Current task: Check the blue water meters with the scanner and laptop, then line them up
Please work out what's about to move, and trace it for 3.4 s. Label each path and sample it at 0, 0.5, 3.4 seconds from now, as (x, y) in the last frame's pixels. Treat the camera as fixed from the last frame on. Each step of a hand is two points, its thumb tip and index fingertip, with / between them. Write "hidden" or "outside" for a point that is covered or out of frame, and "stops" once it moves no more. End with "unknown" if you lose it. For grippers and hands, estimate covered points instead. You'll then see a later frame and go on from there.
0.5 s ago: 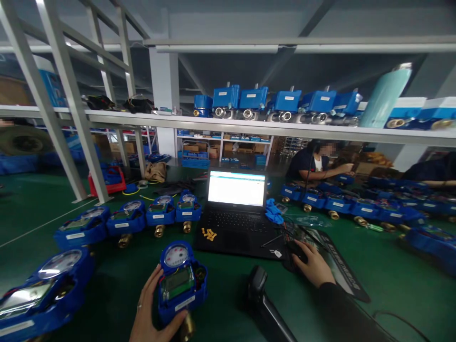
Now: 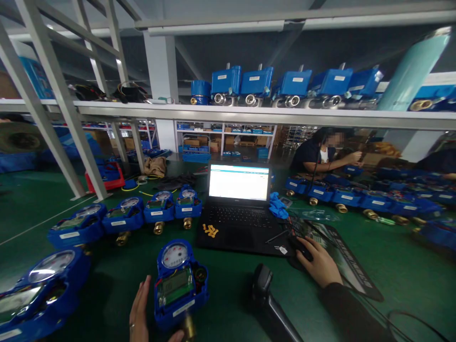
black handheld barcode scanner: (271, 302) (271, 302) (253, 322)
black computer mouse: (302, 248) (303, 248) (312, 266)
right hand: (298, 250)/(296, 238) (299, 249)/(297, 238) outside/(250, 319)

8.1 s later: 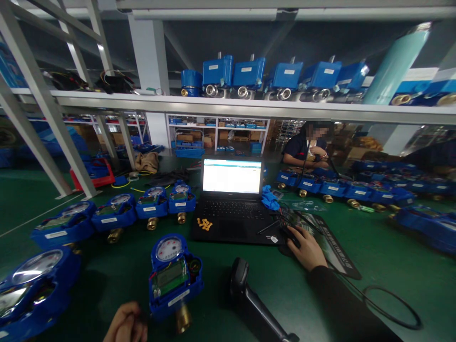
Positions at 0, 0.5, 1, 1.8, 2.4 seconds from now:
black handheld barcode scanner: (252, 298) (252, 298) (252, 298) (251, 315) (253, 282)
black computer mouse: (292, 236) (293, 236) (293, 237) (297, 253) (297, 253)
right hand: (289, 238)/(287, 227) (290, 238)/(288, 227) (287, 238)/(288, 226) outside/(234, 332) (258, 319)/(248, 283)

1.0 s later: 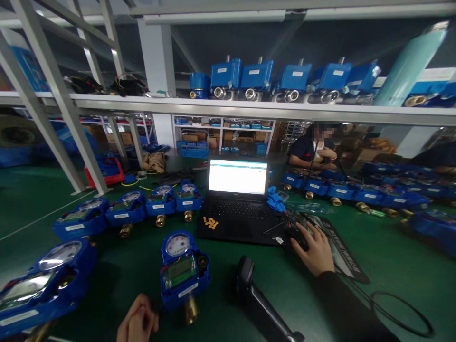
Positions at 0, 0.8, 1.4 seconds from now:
black handheld barcode scanner: (258, 296) (256, 312) (258, 281)
black computer mouse: (299, 237) (303, 253) (303, 253)
right hand: (293, 239)/(294, 227) outside/(241, 325) (263, 315)/(253, 281)

